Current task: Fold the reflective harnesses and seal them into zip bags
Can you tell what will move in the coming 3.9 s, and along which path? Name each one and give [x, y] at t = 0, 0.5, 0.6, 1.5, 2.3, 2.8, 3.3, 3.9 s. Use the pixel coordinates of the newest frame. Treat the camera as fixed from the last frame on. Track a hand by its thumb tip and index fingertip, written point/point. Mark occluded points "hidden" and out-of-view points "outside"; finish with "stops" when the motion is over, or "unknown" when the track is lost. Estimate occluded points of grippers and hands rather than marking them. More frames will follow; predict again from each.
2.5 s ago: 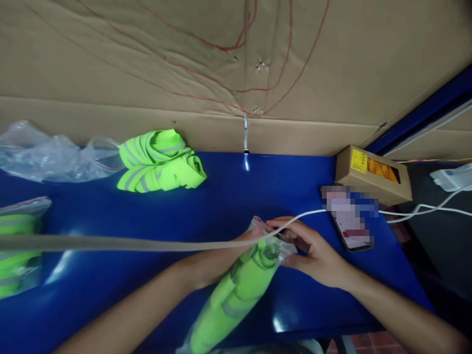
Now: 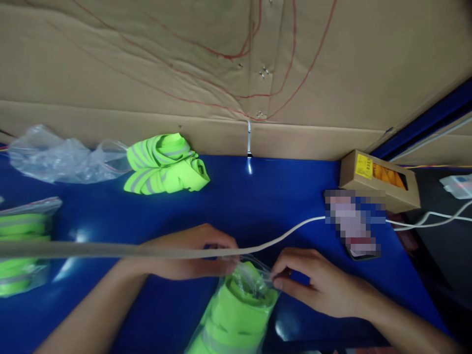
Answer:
zip bag with folded reflective harness: [236, 315] [234, 318] [234, 318] [256, 297] [265, 305] [272, 312] [272, 313] [266, 309]
left hand: [236, 271]/[238, 268] [236, 276]/[244, 260] [235, 279]/[245, 264] [259, 260]/[262, 260] [266, 274]/[272, 258] [279, 287]/[278, 270] [279, 285]/[277, 257] [273, 268]/[260, 282]
right hand: [275, 284]/[273, 286] [275, 287]/[258, 273] [276, 286]/[261, 284] [277, 260]/[282, 279] [278, 270]/[276, 278] [271, 270]/[284, 283] [270, 267]/[273, 275] [272, 276]/[273, 280]

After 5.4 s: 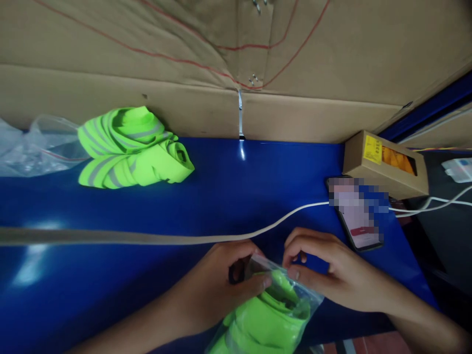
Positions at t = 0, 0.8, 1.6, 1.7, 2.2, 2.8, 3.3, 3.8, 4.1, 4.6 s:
zip bag with folded reflective harness: [264, 317] [259, 314] [259, 315] [260, 314] [259, 313] [262, 314] [259, 317] [257, 318] [254, 320] [251, 310]
left hand: [269, 279]/[263, 280] [267, 264]/[267, 273] [265, 264]/[259, 275] [265, 265]/[260, 278] [266, 255]/[263, 267] [270, 264]/[264, 275] [271, 270]/[265, 277] [269, 270]/[262, 277] [268, 270]/[265, 279] [263, 260]/[256, 270]
right hand: [287, 275]/[286, 273] [285, 310]/[272, 284] [274, 277]/[271, 268] [274, 278]/[273, 273] [284, 274]/[287, 277] [276, 276]/[280, 280] [277, 280]/[279, 280] [279, 285]/[278, 280] [275, 278]/[275, 279] [278, 275]/[282, 276]

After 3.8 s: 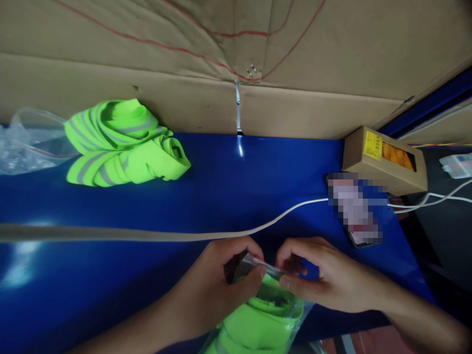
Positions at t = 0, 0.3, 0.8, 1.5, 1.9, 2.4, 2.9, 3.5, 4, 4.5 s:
zip bag with folded reflective harness: [257, 317] [254, 318] [251, 308] [248, 309] [251, 310] [254, 314] [247, 312] [246, 291] [261, 253] hidden
left hand: [268, 268]/[262, 275] [267, 268]/[265, 276] [263, 258]/[256, 268] [264, 264]/[259, 266] [270, 266]/[268, 277] [271, 268]/[272, 279] [266, 260]/[267, 270] [248, 224]/[247, 239] [240, 306]/[228, 216] unknown
right hand: [279, 282]/[278, 277] [275, 276]/[275, 277] [278, 272]/[282, 274] [285, 278]/[290, 281] [290, 280]/[297, 291] [282, 279]/[289, 285] [275, 269]/[278, 274] [282, 242]/[271, 234] [287, 268]/[280, 243] [279, 251]/[267, 240]

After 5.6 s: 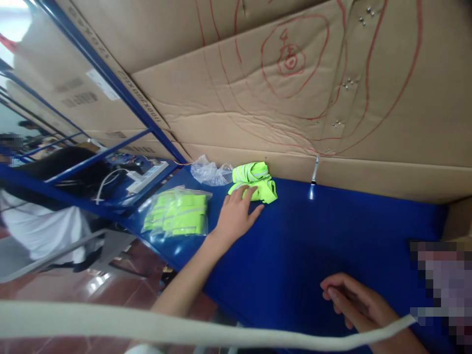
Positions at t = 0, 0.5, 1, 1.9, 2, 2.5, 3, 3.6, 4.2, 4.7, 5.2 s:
neon reflective harness with black buckle: [257, 191] [261, 195] [256, 197] [256, 197] [256, 197] [300, 217] [335, 256] [314, 241] [301, 225] [310, 229] [309, 233]
empty clear zip bag: [209, 172] [209, 172] [206, 170] [354, 218] [355, 208] stops
left hand: [259, 206]/[254, 188] [268, 212]/[265, 190] [234, 177]/[228, 167] [349, 228]/[356, 203] [314, 220]/[318, 194] [286, 208]/[295, 214] [316, 258]/[311, 220] [305, 233]/[301, 226] [259, 186]/[273, 193] [271, 189]/[269, 187] [286, 214]/[280, 194]

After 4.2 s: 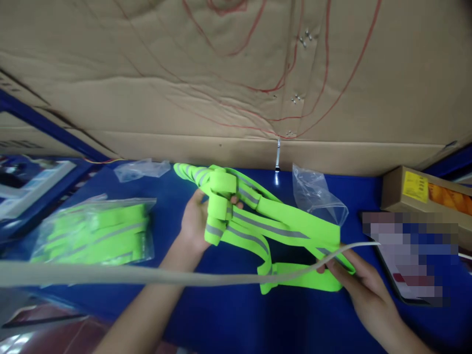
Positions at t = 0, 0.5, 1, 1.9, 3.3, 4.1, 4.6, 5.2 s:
neon reflective harness with black buckle: [265, 228] [277, 232] [276, 234] [272, 234] [297, 246] [291, 255] stops
left hand: [213, 184]/[232, 190] [228, 186]/[227, 182] [251, 210]/[243, 188] [244, 196]/[247, 196] [287, 253]/[287, 229] [280, 250]/[266, 251] [283, 269]/[295, 261] [294, 268]/[288, 270]
right hand: [326, 257]/[320, 265] [341, 247]/[338, 238] [331, 255]/[326, 250] [317, 272]/[306, 249] [310, 271]/[302, 250] [305, 271]/[292, 251] [300, 278]/[301, 242] [299, 274]/[303, 240]

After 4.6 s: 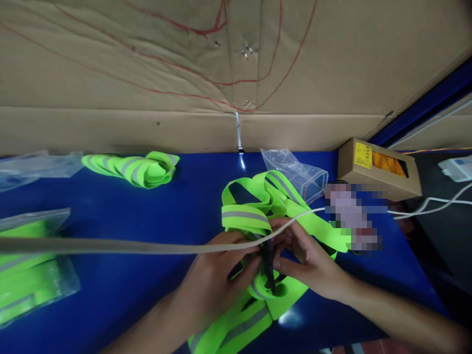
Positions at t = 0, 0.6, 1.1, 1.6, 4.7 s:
neon reflective harness with black buckle: [262, 246] [261, 246] [261, 244] [262, 244] [175, 252]
left hand: [253, 258]/[265, 247] [264, 256]/[258, 258] [267, 268]/[269, 246] [265, 270]/[267, 240] outside
right hand: [271, 264]/[270, 226] [270, 259]/[272, 223] [269, 275]/[270, 230] [264, 293]/[265, 243] [284, 305]/[276, 299]

